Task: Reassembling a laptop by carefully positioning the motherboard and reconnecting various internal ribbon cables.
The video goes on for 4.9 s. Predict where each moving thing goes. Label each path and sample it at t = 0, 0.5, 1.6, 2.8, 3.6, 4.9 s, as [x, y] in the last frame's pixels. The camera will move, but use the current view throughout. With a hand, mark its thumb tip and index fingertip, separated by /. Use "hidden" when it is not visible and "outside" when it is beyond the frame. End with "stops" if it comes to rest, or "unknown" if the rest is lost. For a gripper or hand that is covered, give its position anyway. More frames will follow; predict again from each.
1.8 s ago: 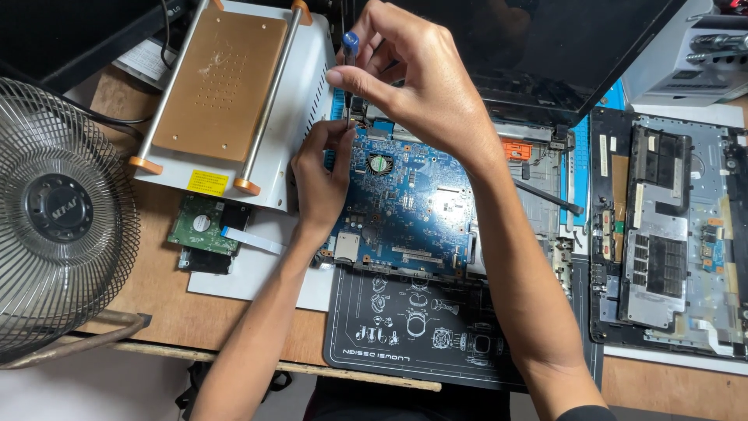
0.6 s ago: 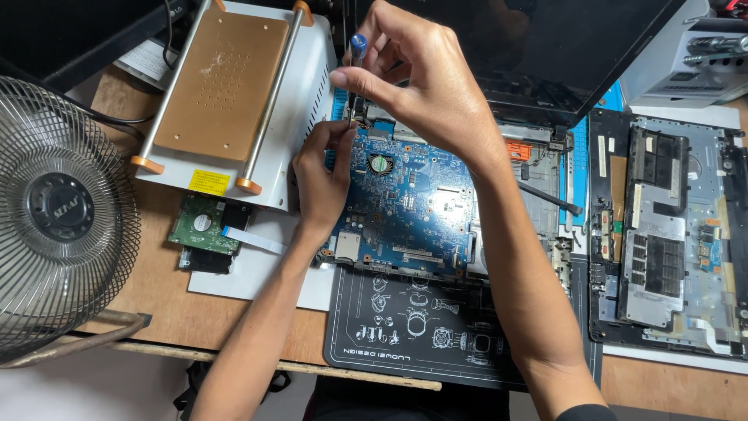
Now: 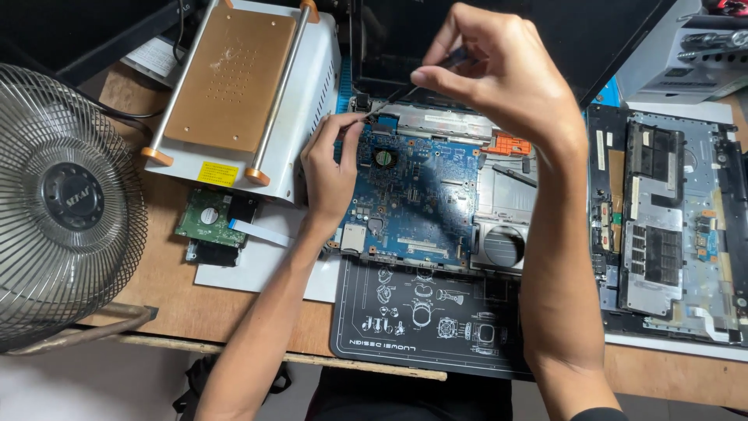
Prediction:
precision screwdriver with blue cap: [415, 85] [447, 163] [459, 211] [409, 297] stops
left hand: [356, 125]/[363, 118] [388, 142]/[393, 137] [375, 131]/[380, 126] [360, 121]/[369, 121] [361, 125]/[371, 125] [378, 139]/[384, 137]
right hand: [410, 78]/[436, 71] [463, 173]/[455, 163] [481, 228]/[475, 216] [417, 299]/[425, 301] [414, 301]/[428, 305] [414, 271]/[427, 274]

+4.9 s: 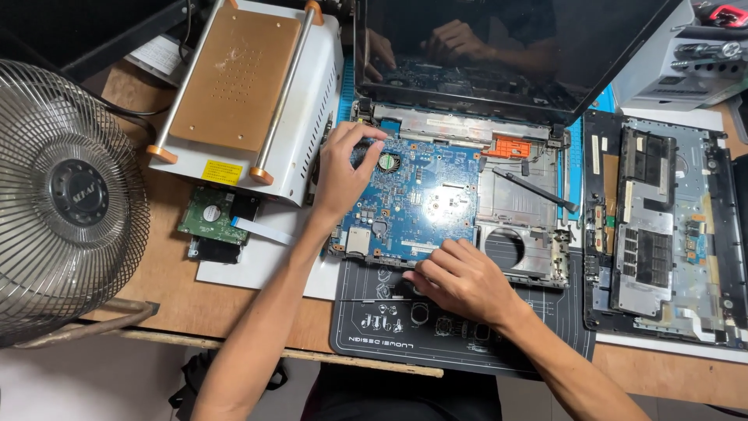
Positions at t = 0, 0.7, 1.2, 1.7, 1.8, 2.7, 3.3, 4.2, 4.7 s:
black plastic spudger: [534, 189] [529, 187] [528, 185] [566, 173] [576, 174] [529, 190] [438, 154] stops
left hand: [379, 141]/[384, 139] [381, 147]/[385, 146] [383, 148]/[387, 145] [381, 147]/[385, 136] [381, 147]/[384, 132] [361, 128]/[364, 146] [358, 130]/[364, 149] [367, 122]/[373, 138] [365, 125]/[375, 141]
right hand: [412, 271]/[424, 274] [522, 192]/[527, 180] [531, 194]/[530, 177] [566, 176]/[579, 161] [576, 179]/[611, 170] [500, 174]/[505, 173] [418, 145]/[420, 146] stops

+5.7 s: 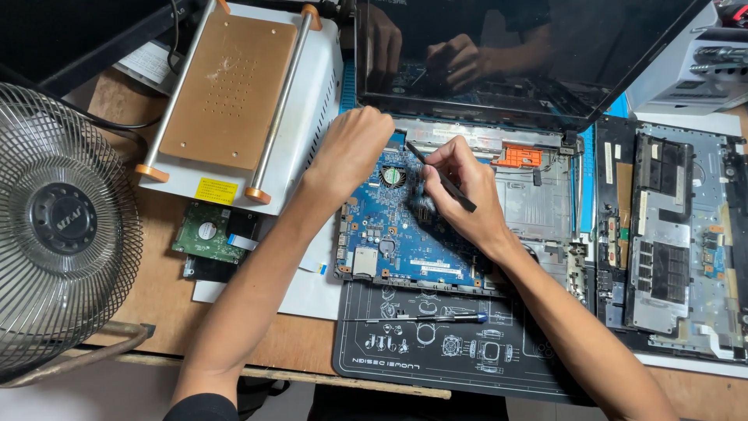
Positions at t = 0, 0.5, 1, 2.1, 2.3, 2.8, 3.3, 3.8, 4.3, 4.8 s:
black plastic spudger: [441, 177] [430, 180] [429, 181] [429, 182] [429, 180] [427, 181] stops
left hand: [359, 136]/[369, 152] [362, 136]/[370, 151] [361, 132]/[372, 149] [365, 134]/[380, 153] [370, 134]/[384, 151] [371, 134]/[386, 151] [369, 133]/[384, 148] [364, 135]/[381, 149] [370, 133]/[382, 151] [368, 135]/[372, 151]
right hand: [428, 171]/[431, 164] [417, 176]/[416, 172] [416, 179]/[414, 174] [416, 177]/[415, 176] [416, 179]/[415, 175] [416, 181]/[413, 179] [416, 181]/[413, 181] [415, 181]/[412, 179] [415, 181]/[410, 176] [407, 179]/[400, 170]

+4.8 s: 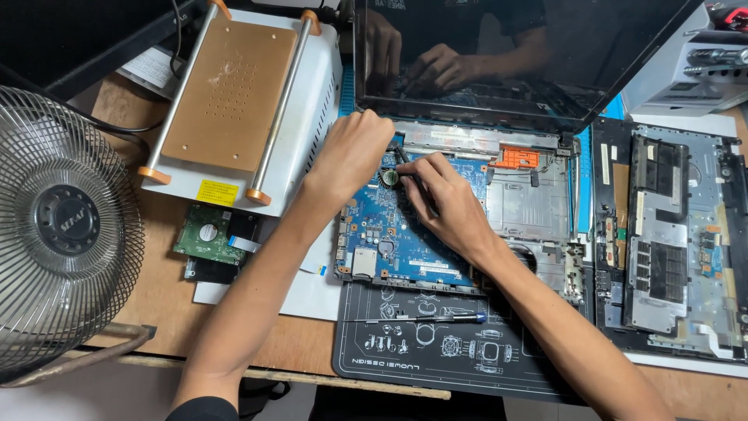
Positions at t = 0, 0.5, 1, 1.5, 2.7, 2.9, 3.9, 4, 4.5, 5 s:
black plastic spudger: [420, 181] [419, 182] [452, 179] [448, 179] [443, 177] [443, 178] [443, 187] stops
left hand: [367, 137]/[370, 153] [368, 137]/[369, 152] [418, 158]/[427, 129] [437, 151]/[442, 147] [413, 138]/[412, 140] [415, 142]/[413, 141] [410, 160]/[409, 155] [409, 160]/[409, 158] [408, 171]/[405, 169] [407, 164]/[404, 165]
right hand: [405, 180]/[398, 171] [406, 181]/[398, 167] [441, 176]/[433, 186] [434, 169]/[428, 183] [430, 166]/[424, 182] [430, 166]/[424, 182] [426, 177]/[419, 189] [425, 176]/[418, 188] [421, 183]/[418, 193] [419, 180]/[419, 191]

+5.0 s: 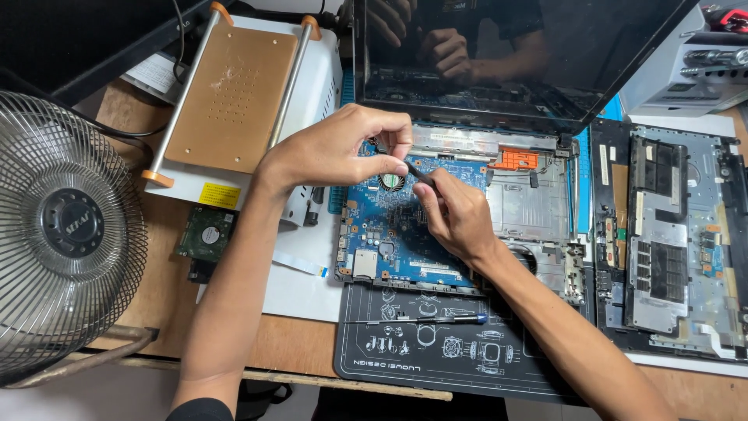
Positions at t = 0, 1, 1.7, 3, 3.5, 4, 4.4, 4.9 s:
black plastic spudger: [438, 191] [435, 174] stops
left hand: [407, 166]/[404, 168] [405, 135]/[409, 139] [355, 138]/[361, 136] [355, 140]/[364, 138] [355, 138]/[366, 133] [353, 139]/[368, 125] [351, 143]/[365, 130] [356, 135]/[368, 128]
right hand: [420, 182]/[419, 193] [430, 175]/[423, 187] [430, 177]/[422, 190] [428, 176]/[422, 189] [428, 175]/[423, 188] [428, 177]/[423, 189] [428, 176]/[423, 189] [432, 172]/[423, 186]

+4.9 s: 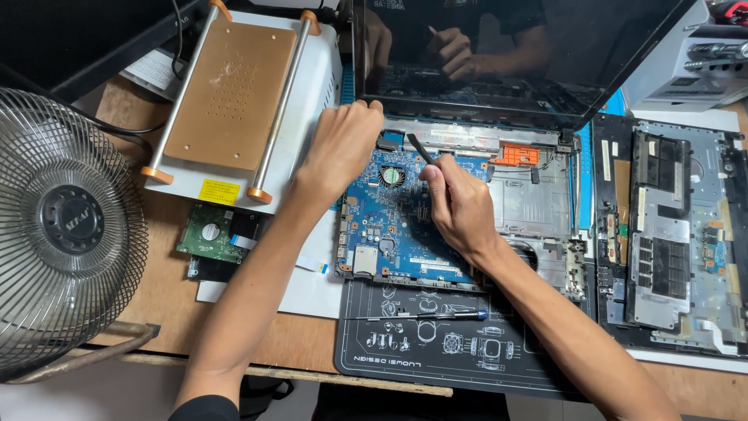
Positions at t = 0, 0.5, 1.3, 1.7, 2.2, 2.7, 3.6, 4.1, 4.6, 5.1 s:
black plastic spudger: [436, 168] [434, 169] [433, 169] [500, 138] [545, 184] [546, 190] [547, 205] stops
left hand: [355, 131]/[368, 124] [358, 136]/[369, 126] [358, 141]/[369, 127] [358, 141]/[369, 124] [358, 142]/[368, 123] [362, 142]/[373, 119] [381, 170]/[381, 140] [388, 170]/[378, 141] stops
right hand: [431, 168]/[423, 182] [431, 168]/[423, 182] [428, 170]/[421, 182] [497, 135]/[481, 118] [534, 190]/[531, 176] [532, 192]/[532, 175] [480, 208]/[485, 198] [482, 207]/[485, 202] [483, 207]/[485, 201] [499, 205]/[492, 187]

